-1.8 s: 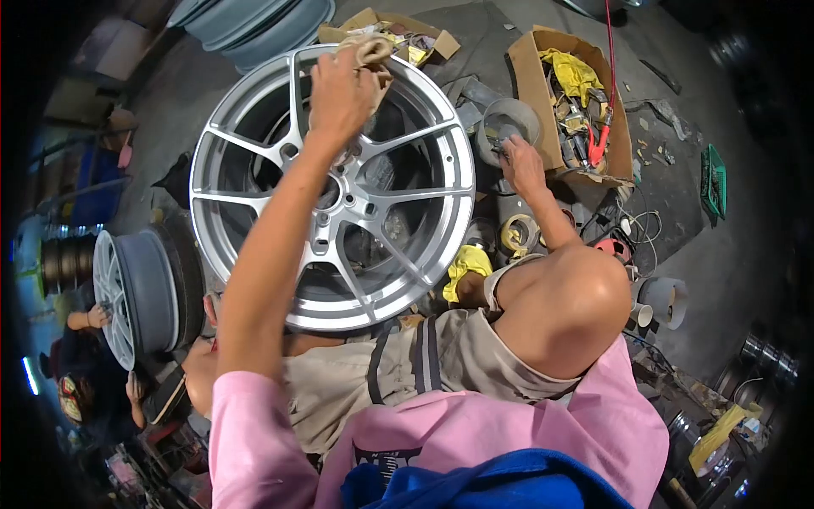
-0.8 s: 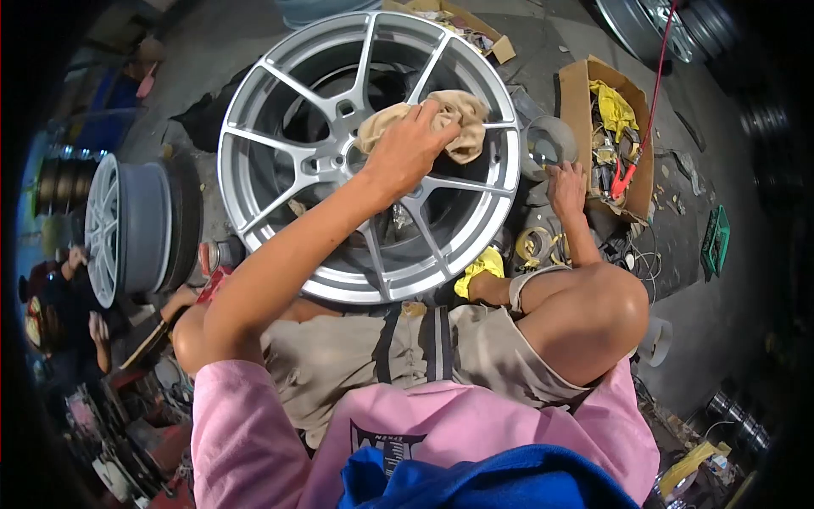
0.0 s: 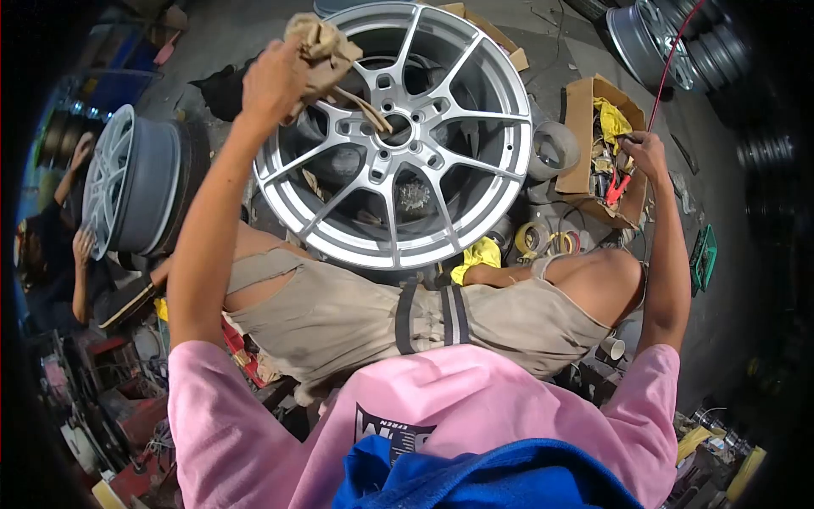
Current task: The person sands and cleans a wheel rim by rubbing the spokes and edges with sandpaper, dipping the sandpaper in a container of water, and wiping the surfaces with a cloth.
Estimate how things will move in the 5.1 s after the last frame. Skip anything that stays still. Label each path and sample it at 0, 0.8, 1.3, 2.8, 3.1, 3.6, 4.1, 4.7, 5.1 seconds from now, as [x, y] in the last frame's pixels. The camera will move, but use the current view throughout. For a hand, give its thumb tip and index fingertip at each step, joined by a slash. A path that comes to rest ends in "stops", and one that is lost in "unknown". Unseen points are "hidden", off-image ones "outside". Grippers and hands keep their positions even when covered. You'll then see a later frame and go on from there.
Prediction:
beige cloth: [324, 61] [445, 93] [546, 111] [485, 100] [344, 13] [330, 31] stops
small piece of sandpaper: [623, 140] [587, 121] hidden [569, 143] [574, 134] [527, 82] [512, 71] [509, 70] [510, 57]
left hand: [301, 63]/[300, 40] [437, 74]/[433, 75] [563, 128]/[546, 108] [453, 40]/[473, 55] outside outside/[298, 22] outside/[299, 23] stops
right hand: [620, 139]/[625, 138] [580, 122]/[578, 115] [560, 136]/[540, 130] [554, 142]/[544, 144] [567, 127]/[561, 125] [519, 81]/[528, 77] [509, 77]/[511, 67] [508, 76]/[508, 68] [502, 71]/[505, 66]

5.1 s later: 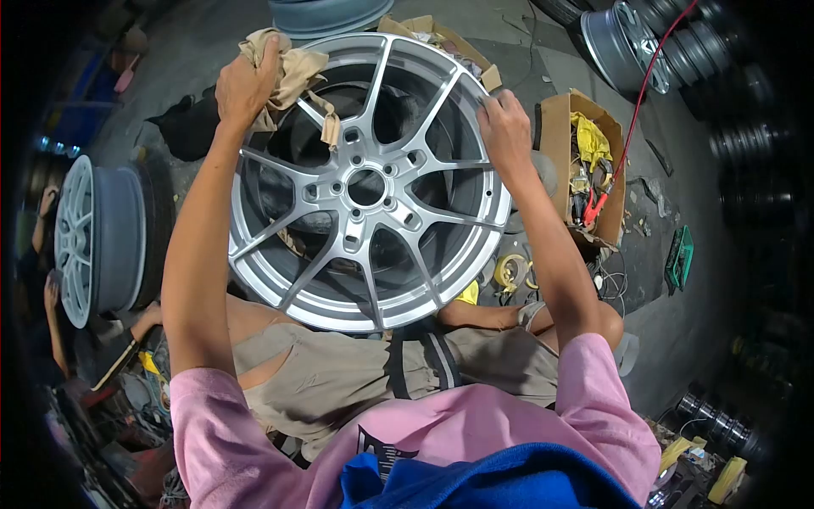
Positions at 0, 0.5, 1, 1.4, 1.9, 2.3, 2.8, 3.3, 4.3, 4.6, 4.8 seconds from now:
small piece of sandpaper: [492, 97] [494, 115] [490, 108] [495, 115] [490, 107] [492, 109] [497, 119] [506, 119] [490, 103] [486, 94] [557, 95]
left hand: [278, 40]/[254, 65] [280, 40]/[255, 66] [279, 39]/[257, 63] [276, 40]/[254, 65] [283, 43]/[257, 67] [278, 41]/[253, 64] [278, 42]/[254, 67] [279, 42]/[254, 66] [276, 42]/[252, 66] [281, 44]/[254, 65] [290, 58]/[253, 61]
right hand: [482, 113]/[486, 108] [492, 117]/[492, 107] [490, 112]/[490, 103] [490, 116]/[492, 109] [488, 109]/[488, 102] [487, 107]/[490, 101] [491, 118]/[492, 113] [498, 115]/[507, 113] [478, 103]/[488, 99] [473, 90]/[481, 87] [542, 88]/[548, 81]

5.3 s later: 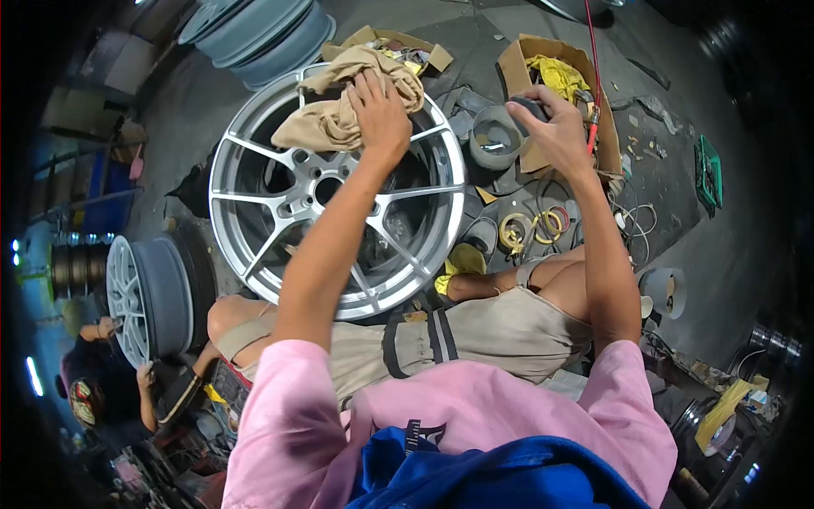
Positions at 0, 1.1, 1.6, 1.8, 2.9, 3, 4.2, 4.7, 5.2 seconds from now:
beige cloth: [343, 108] [378, 138] [384, 135] [399, 155] [320, 251] [316, 244] [286, 194] [316, 190] [354, 247]
small piece of sandpaper: [528, 108] [506, 116] [507, 107] [493, 121] [390, 80] [393, 84] [456, 151] [463, 157] [457, 167]
left hand: [392, 107]/[384, 74] [441, 157]/[446, 115] [438, 144]/[435, 112] [438, 175]/[428, 190] [331, 265]/[318, 250] [324, 259]/[313, 244] [247, 159]/[243, 153] [318, 172]/[311, 136] [401, 301]/[403, 289]
right hand: [515, 102]/[520, 97] [499, 110]/[500, 104] [500, 106]/[506, 98] [485, 127]/[486, 114] [400, 98]/[378, 80] [399, 100]/[377, 82] [454, 164]/[459, 159] [456, 158]/[458, 152] [450, 174]/[454, 161]

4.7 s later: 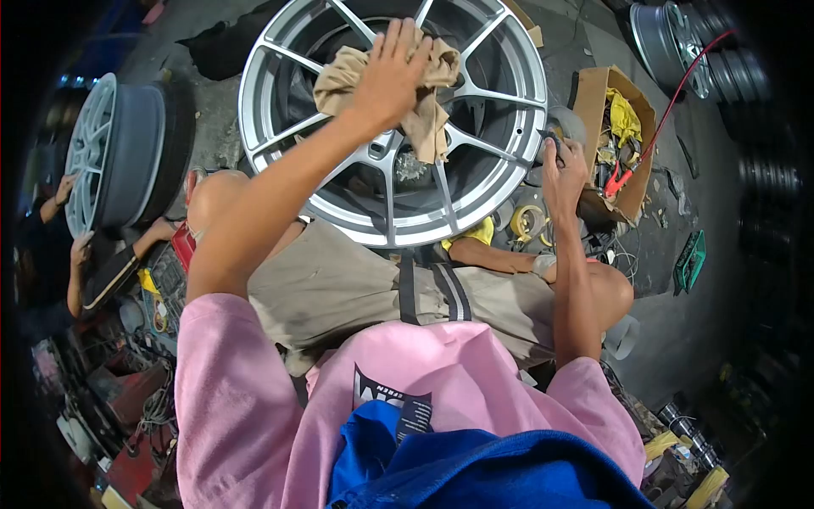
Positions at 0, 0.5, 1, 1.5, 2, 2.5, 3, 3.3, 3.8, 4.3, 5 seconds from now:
beige cloth: [397, 92] [406, 170] [316, 113] [227, 88] [266, 70] [268, 62] [269, 67] [269, 70] [264, 78] stops
small piece of sandpaper: [555, 144] [542, 148] [532, 156] [529, 156] [547, 91] [503, 80] [496, 80] [491, 81] [489, 80] [480, 70] [486, 72]
left hand: [409, 75]/[428, 37] [434, 247]/[439, 234] [262, 113]/[272, 73] [175, 47]/[171, 38] outside/[277, 7] outside/[278, 11] [285, 0]/[273, 14] outside/[275, 16] [287, 2]/[275, 17] [284, 3]/[273, 20] [282, 5]/[268, 21]
right hand: [550, 141]/[550, 136] [534, 150]/[539, 140] [517, 155]/[523, 156] [512, 152]/[517, 160] [535, 93]/[543, 101] [493, 88]/[502, 96] [487, 87]/[496, 99] [485, 88]/[495, 98] [481, 84]/[485, 95] [474, 74]/[477, 88] [478, 79]/[480, 91]

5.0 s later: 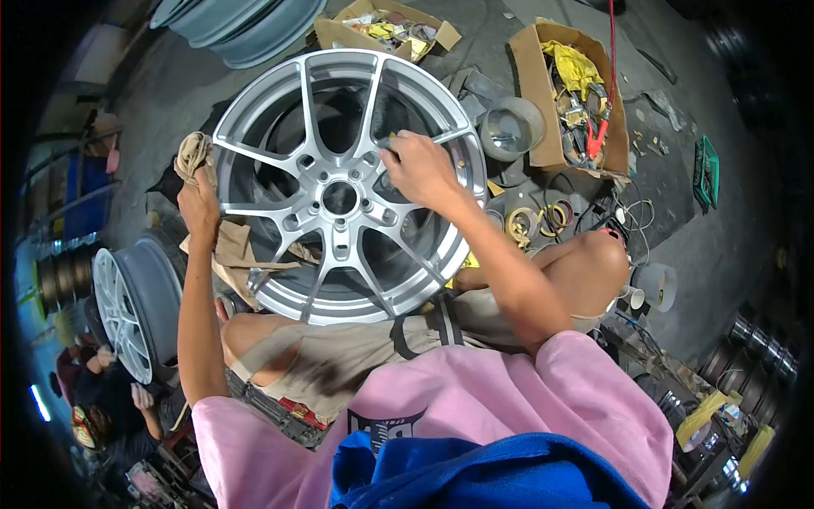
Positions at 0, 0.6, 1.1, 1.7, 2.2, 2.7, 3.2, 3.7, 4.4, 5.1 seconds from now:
beige cloth: [223, 232] [223, 234] [224, 235] [229, 237] [233, 241] [234, 239] [235, 236] [237, 237] [254, 175] [310, 192]
small piece of sandpaper: [388, 140] [375, 138] [364, 138] [349, 138] [363, 67] [348, 114] [328, 166] [352, 116] [337, 136] [464, 143]
left hand: [200, 167]/[201, 178] [200, 166]/[203, 179] [202, 167]/[203, 175] [200, 166]/[203, 171] [202, 166]/[203, 174] [209, 175]/[205, 174] [206, 175]/[204, 175] [210, 171]/[205, 173] [219, 148]/[239, 143] [382, 128]/[374, 114]
right hand: [383, 155]/[394, 160] [366, 134]/[372, 145] [369, 131]/[376, 146] [354, 160]/[357, 147] [359, 90]/[373, 82] [347, 138]/[360, 125] [334, 184]/[339, 174] [357, 146]/[364, 134] [348, 161]/[354, 152] [466, 130]/[481, 155]

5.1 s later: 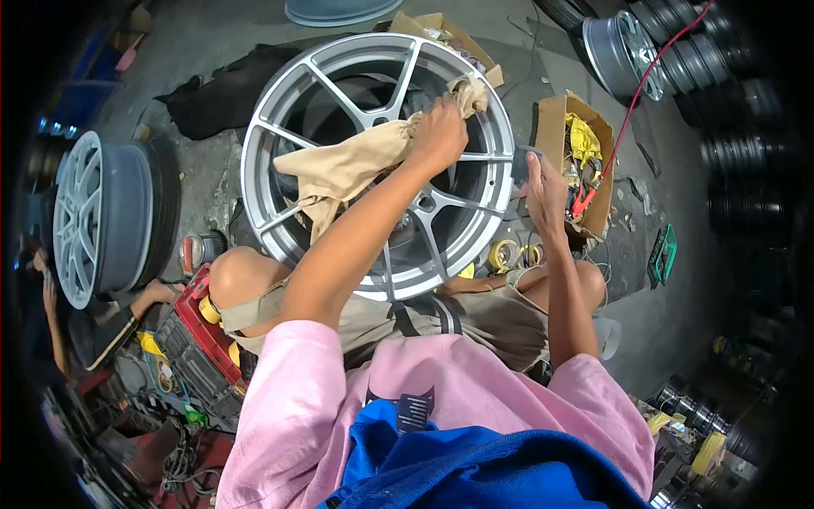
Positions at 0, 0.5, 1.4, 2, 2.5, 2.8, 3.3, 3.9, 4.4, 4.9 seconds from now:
beige cloth: [362, 155] [311, 155] [284, 149] [284, 146] [277, 150] [283, 149] [291, 147] [287, 148] [292, 147] [294, 148]
small piece of sandpaper: [521, 165] [419, 117] [408, 136] [405, 129] [407, 130] [410, 131] [410, 117] [419, 83] [403, 62] [387, 89]
left hand: [457, 128]/[450, 114] [305, 125]/[318, 111] [271, 80]/[266, 80] [274, 77]/[270, 74] [273, 78]/[266, 74] [279, 77]/[269, 75] [298, 75]/[278, 68] [298, 91]/[271, 83] [295, 90]/[271, 88] [293, 91]/[270, 90]
right hand: [529, 157]/[529, 179] [423, 129]/[424, 125] [404, 156]/[408, 133] [405, 141]/[405, 136] [398, 139]/[401, 128] [406, 142]/[406, 130] [408, 124]/[408, 111] [410, 80]/[404, 93] [413, 85]/[403, 77] [392, 98]/[394, 94]

